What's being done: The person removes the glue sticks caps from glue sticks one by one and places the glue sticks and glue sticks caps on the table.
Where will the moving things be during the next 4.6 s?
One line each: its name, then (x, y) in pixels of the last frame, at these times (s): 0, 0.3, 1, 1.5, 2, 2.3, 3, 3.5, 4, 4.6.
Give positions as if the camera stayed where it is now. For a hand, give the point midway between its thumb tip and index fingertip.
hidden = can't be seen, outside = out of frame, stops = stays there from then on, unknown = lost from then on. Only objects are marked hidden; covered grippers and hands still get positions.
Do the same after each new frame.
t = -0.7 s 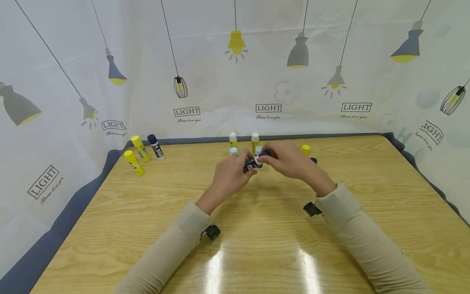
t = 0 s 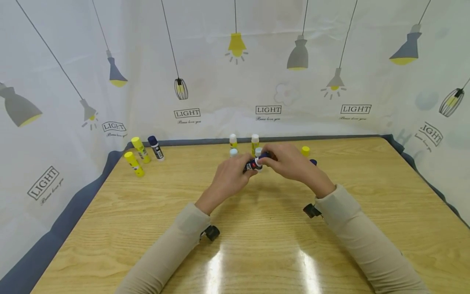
navy glue stick cap: (263, 156) (264, 157) (264, 157) (264, 159) (263, 158) (263, 158) (263, 159) (263, 159) (264, 157) (275, 151)
right hand: (259, 160) (259, 160) (258, 160) (257, 161) (257, 160) (257, 160) (257, 162) (258, 162) (260, 160) (269, 154)

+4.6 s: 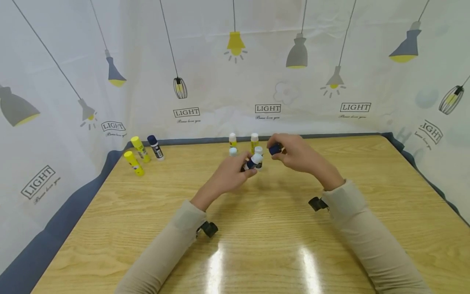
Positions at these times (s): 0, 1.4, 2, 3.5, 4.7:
navy glue stick: (252, 163) (235, 170) (236, 173) stops
navy glue stick cap: (275, 149) (285, 151) (284, 152) (284, 158) (285, 163)
left hand: (255, 164) (240, 171) (239, 174) (241, 174) (233, 164)
right hand: (268, 153) (277, 154) (277, 155) (278, 161) (279, 167)

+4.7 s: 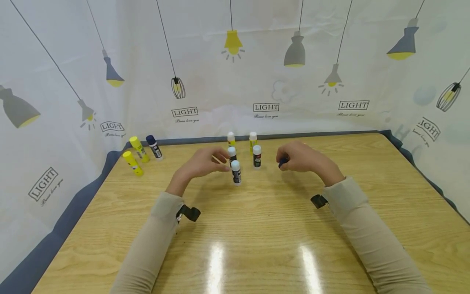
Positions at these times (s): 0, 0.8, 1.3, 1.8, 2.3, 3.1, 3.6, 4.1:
navy glue stick cap: (283, 162) (282, 165) (287, 164) (292, 165) (295, 172) stops
left hand: (231, 163) (197, 137) (172, 126) (151, 125) (141, 143) (136, 149) (136, 152) (140, 156)
right hand: (278, 165) (277, 168) (283, 166) (289, 167) (293, 173) (293, 165) (291, 162) (288, 164)

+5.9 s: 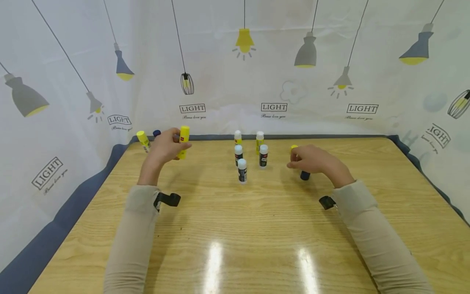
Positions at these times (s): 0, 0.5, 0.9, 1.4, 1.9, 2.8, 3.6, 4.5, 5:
yellow glue stick: (183, 143) (200, 144) (210, 146) (215, 148) (228, 151) (246, 165) (255, 171) (260, 177) (260, 178)
left hand: (191, 141) (207, 142) (216, 144) (222, 145) (234, 151) (251, 166) (258, 173) (264, 178) (264, 178)
right hand: (287, 164) (285, 165) (283, 167) (282, 167) (279, 165) (264, 160) (259, 158) (263, 171) (263, 172)

